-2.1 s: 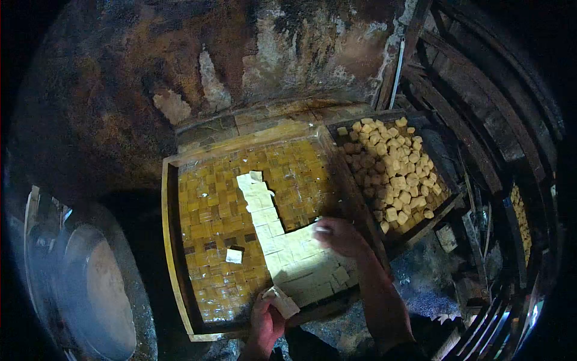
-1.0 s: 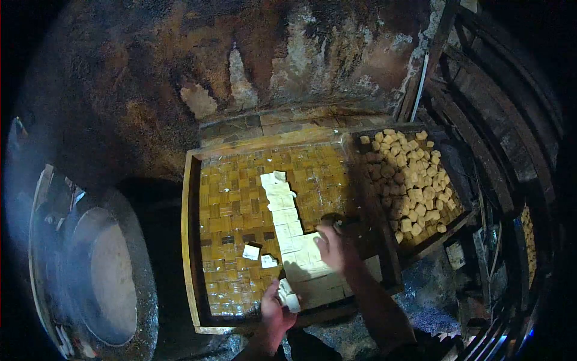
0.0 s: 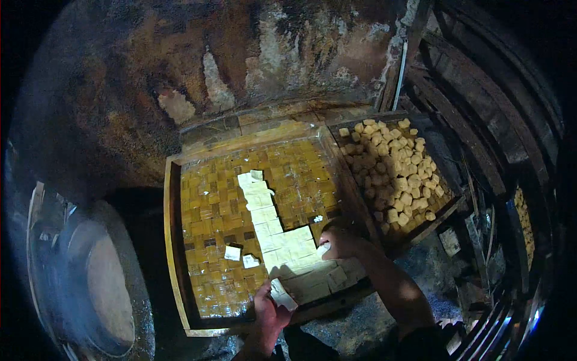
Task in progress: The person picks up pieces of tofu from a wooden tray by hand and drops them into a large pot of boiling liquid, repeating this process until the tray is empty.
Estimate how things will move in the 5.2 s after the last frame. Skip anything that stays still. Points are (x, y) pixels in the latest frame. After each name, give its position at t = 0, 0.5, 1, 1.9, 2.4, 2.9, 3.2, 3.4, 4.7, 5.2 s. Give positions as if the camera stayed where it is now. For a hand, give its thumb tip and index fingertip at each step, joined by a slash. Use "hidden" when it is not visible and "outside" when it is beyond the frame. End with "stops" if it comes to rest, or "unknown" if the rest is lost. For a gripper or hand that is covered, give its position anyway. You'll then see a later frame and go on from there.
handful of white tofu pieces: (282, 295) (294, 273) (269, 287) (244, 306) (241, 287) (281, 302) (275, 301) (268, 300) hidden hidden
handful of white tofu pieces: hidden hidden hidden hidden (302, 290) (302, 290) (302, 290) (302, 290) hidden (246, 290)
left hand: (266, 279)/(277, 277) (275, 267)/(288, 258) (252, 274)/(271, 271) (226, 292)/(245, 288) (226, 278)/(241, 272) (273, 287)/(286, 286) (263, 282)/(278, 285) (253, 282)/(271, 288) unknown
right hand: (326, 255)/(321, 240) (304, 268)/(298, 261) (284, 278)/(276, 266) (246, 252)/(238, 237) (255, 283)/(258, 264) (353, 254)/(363, 249) (342, 261)/(353, 249) (334, 265)/(346, 259) unknown

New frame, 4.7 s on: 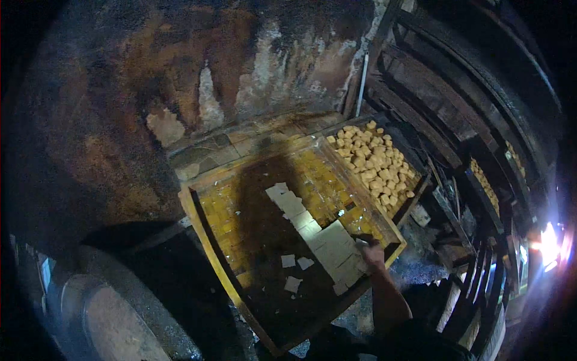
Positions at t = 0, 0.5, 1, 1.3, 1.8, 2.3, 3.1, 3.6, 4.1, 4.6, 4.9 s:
handful of white tofu pieces: hidden (360, 266) (392, 260) (406, 249) (399, 244) (321, 272) (243, 336) hidden hidden hidden hidden
handful of white tofu pieces: (290, 204) (290, 204) (290, 204) (290, 204) (290, 204) (289, 205) (291, 211) (295, 218) (301, 237) (303, 251) (308, 262)

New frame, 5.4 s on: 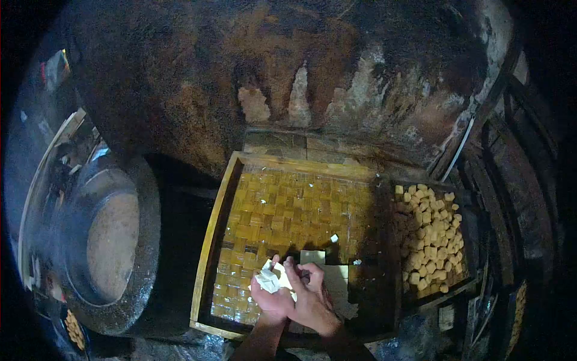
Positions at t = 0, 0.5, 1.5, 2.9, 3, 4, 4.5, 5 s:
handful of white tofu pieces: (274, 278) (282, 276) (258, 306) hidden hidden hidden hidden hidden
handful of white tofu pieces: hidden hidden (315, 304) (300, 314) (299, 314) (291, 308) (283, 313) (188, 284)
left hand: (254, 271)/(276, 257) (255, 269)/(274, 255) (236, 287)/(251, 279) unknown
right hand: (282, 291)/(285, 263) (292, 285)/(308, 258) (298, 279)/(301, 267) unknown

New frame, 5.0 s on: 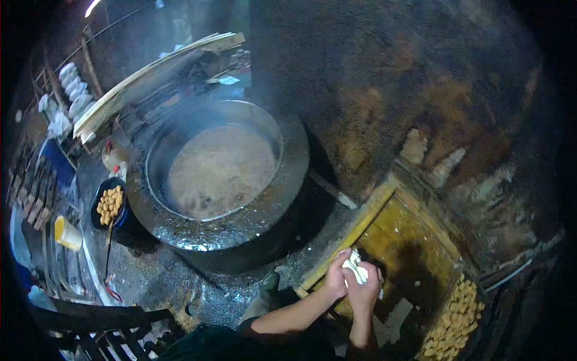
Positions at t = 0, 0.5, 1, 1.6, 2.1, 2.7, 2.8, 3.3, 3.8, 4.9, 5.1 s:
handful of white tofu pieces: (356, 267) (302, 208) (221, 190) hidden hidden hidden hidden hidden hidden hidden hidden
handful of white tofu pieces: (399, 314) (399, 314) (399, 314) (399, 314) (358, 301) (356, 309) (358, 311) (358, 313) (376, 311) stops
left hand: (344, 246)/(354, 250) (285, 194)/(303, 194) (215, 178)/(226, 180) (321, 252)/(322, 237) (383, 296)/(387, 295) (380, 309)/(382, 307) (381, 313)/(383, 310) (381, 318)/(383, 310) (394, 305)/(402, 310) (394, 293)/(400, 302) (388, 300)/(394, 307)
right hand: (346, 269)/(361, 262) (304, 212)/(319, 202) (389, 308)/(398, 304) (394, 330)/(399, 330) (411, 302)/(418, 295) (407, 309)/(413, 305) (400, 314)/(408, 308) (389, 326)/(396, 316) (399, 321)/(414, 306) (403, 325)/(415, 319) (405, 320)/(420, 312)

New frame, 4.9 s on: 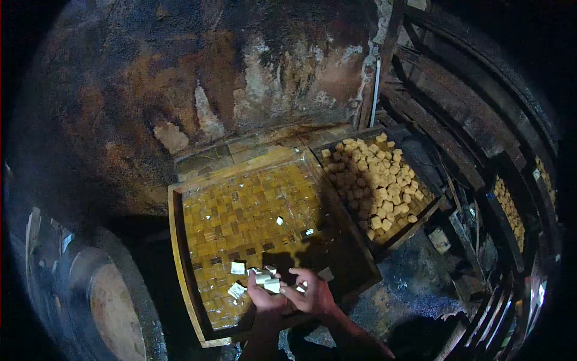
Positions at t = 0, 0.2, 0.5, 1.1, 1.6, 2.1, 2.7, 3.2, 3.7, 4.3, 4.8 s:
handful of white tofu pieces: (270, 282) (272, 285) (268, 294) (271, 300) (257, 304) (240, 304) (232, 315) (237, 317) (244, 316) (150, 329) (134, 343)
handful of white tofu pieces: (300, 294) (300, 294) (300, 294) (300, 294) (300, 294) (291, 301) (290, 302) (291, 312) (287, 301) (255, 280) (243, 287)
left hand: (250, 271)/(266, 268) (257, 277)/(272, 273) (247, 285)/(268, 275) (246, 291)/(262, 279) (237, 294)/(253, 286) (214, 292)/(235, 282) (206, 304)/(228, 294) (210, 310)/(229, 295) (209, 310)/(230, 294) (124, 325)/(133, 310) (125, 330)/(121, 328)
right hand: (281, 290)/(291, 267) (271, 290)/(273, 269) (325, 277)/(319, 266) (309, 278)/(311, 266) (311, 284)/(319, 267) (284, 291)/(281, 275) (285, 301)/(275, 292) (293, 320)/(285, 308) (283, 308)/(276, 302) (262, 259)/(249, 266) (250, 274)/(243, 275)

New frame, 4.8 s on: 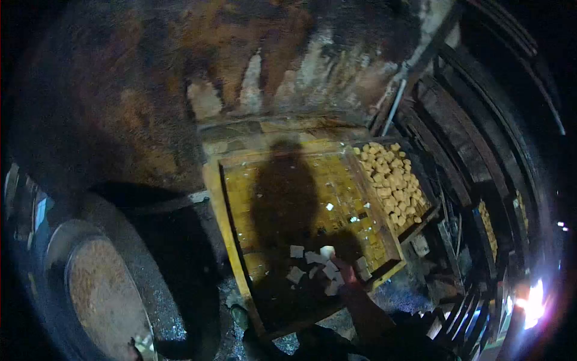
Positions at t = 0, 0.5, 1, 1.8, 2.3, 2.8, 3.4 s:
handful of white tofu pieces: (326, 269) (389, 274) (422, 271) (375, 293) (369, 302) (244, 348) hidden
left hand: (132, 331)/(125, 328) (326, 281)/(328, 268) (336, 281)/(348, 267) (308, 281)/(327, 270) (301, 284)/(317, 274) (199, 328)/(212, 304) (134, 323)/(126, 322)
right hand: (339, 254)/(325, 257) (329, 287)/(321, 261) (361, 285)/(359, 275) (352, 279)/(352, 263) (335, 303)/(328, 283) (286, 286)/(290, 257) (293, 251)/(296, 244)

